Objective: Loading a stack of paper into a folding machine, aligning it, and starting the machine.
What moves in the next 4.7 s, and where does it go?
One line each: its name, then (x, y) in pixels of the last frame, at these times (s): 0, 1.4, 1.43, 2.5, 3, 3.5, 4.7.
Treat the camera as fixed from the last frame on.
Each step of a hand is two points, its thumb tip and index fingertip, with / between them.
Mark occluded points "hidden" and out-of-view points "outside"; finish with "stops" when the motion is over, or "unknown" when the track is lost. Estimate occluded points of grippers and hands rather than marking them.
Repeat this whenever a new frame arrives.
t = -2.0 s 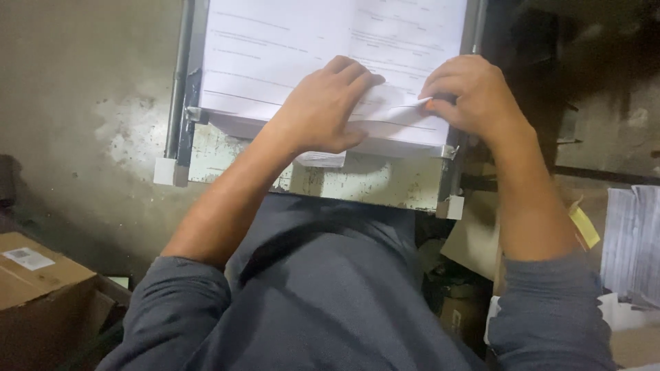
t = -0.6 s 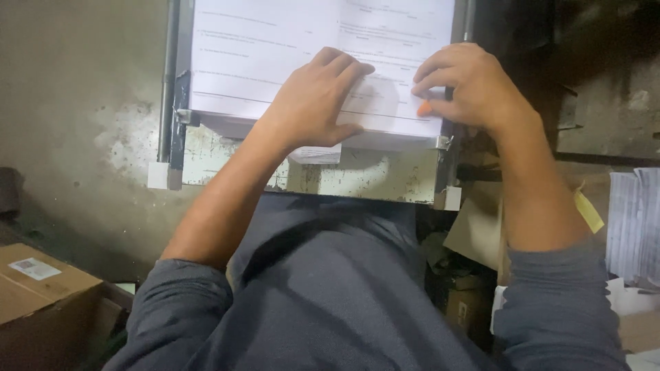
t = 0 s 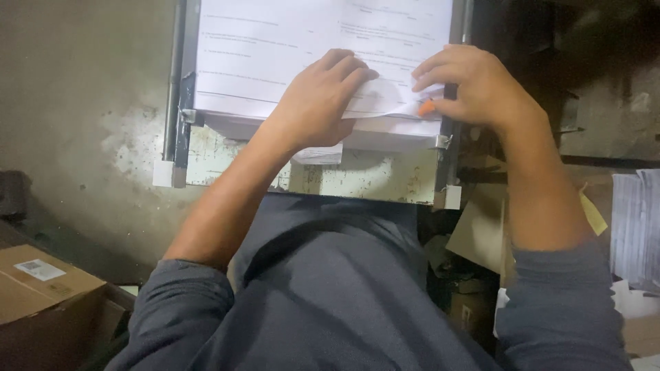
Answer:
left hand: (348, 118)/(373, 76) (345, 116)/(359, 86) (345, 116)/(360, 86) (339, 116)/(357, 83) (336, 105)/(358, 78) (342, 102)/(342, 114) (339, 113)/(347, 88)
right hand: (418, 110)/(419, 94) (420, 111)/(416, 95) (420, 113)/(415, 93) (413, 96)/(416, 94) (420, 121)/(413, 92) (420, 120)/(416, 107) (417, 127)/(420, 119)

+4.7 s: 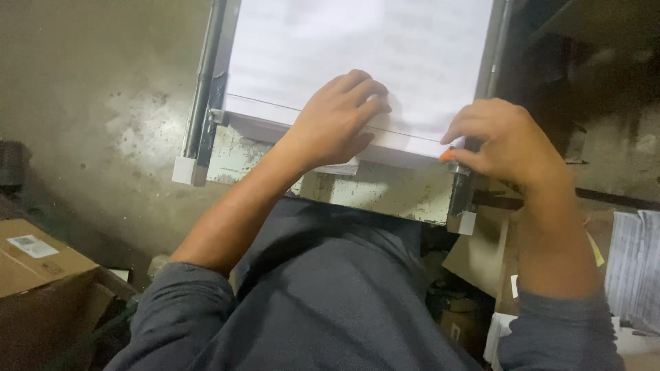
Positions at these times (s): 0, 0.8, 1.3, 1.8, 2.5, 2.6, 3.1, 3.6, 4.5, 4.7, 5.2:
left hand: (369, 132)/(382, 110) (380, 154)/(377, 118) (379, 138)/(381, 118) (381, 146)/(380, 117) (374, 141)/(388, 111) (373, 139)/(388, 111) (382, 150)/(380, 119) (367, 133)/(382, 116) (375, 129)/(386, 113) (374, 129)/(388, 106) (384, 145)/(388, 111)
right hand: (444, 154)/(448, 147) (442, 136)/(443, 132) (455, 140)/(443, 130) (443, 137)/(446, 131) (445, 155)/(448, 140) (445, 152)/(442, 133) (445, 149)/(443, 132) (458, 117)/(447, 119) (451, 125)/(446, 118) (445, 149)/(450, 139) (439, 129)/(444, 130)

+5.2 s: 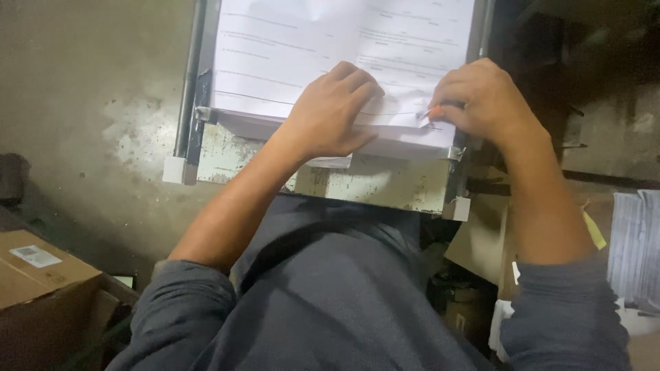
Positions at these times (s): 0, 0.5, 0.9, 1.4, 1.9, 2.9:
printed white paper sheets: (340, 56) (340, 56) (344, 53) (345, 29) (344, 34) (342, 47)
left hand: (374, 132)/(375, 97) (365, 121)/(379, 94) (366, 119)/(382, 92) (367, 128)/(376, 98) (369, 139)/(376, 103) (378, 131)/(382, 97)
right hand: (429, 114)/(433, 115) (436, 136)/(432, 114) (432, 116)/(434, 110) (436, 129)/(436, 116) (430, 128)/(436, 113) (433, 112)/(438, 110)

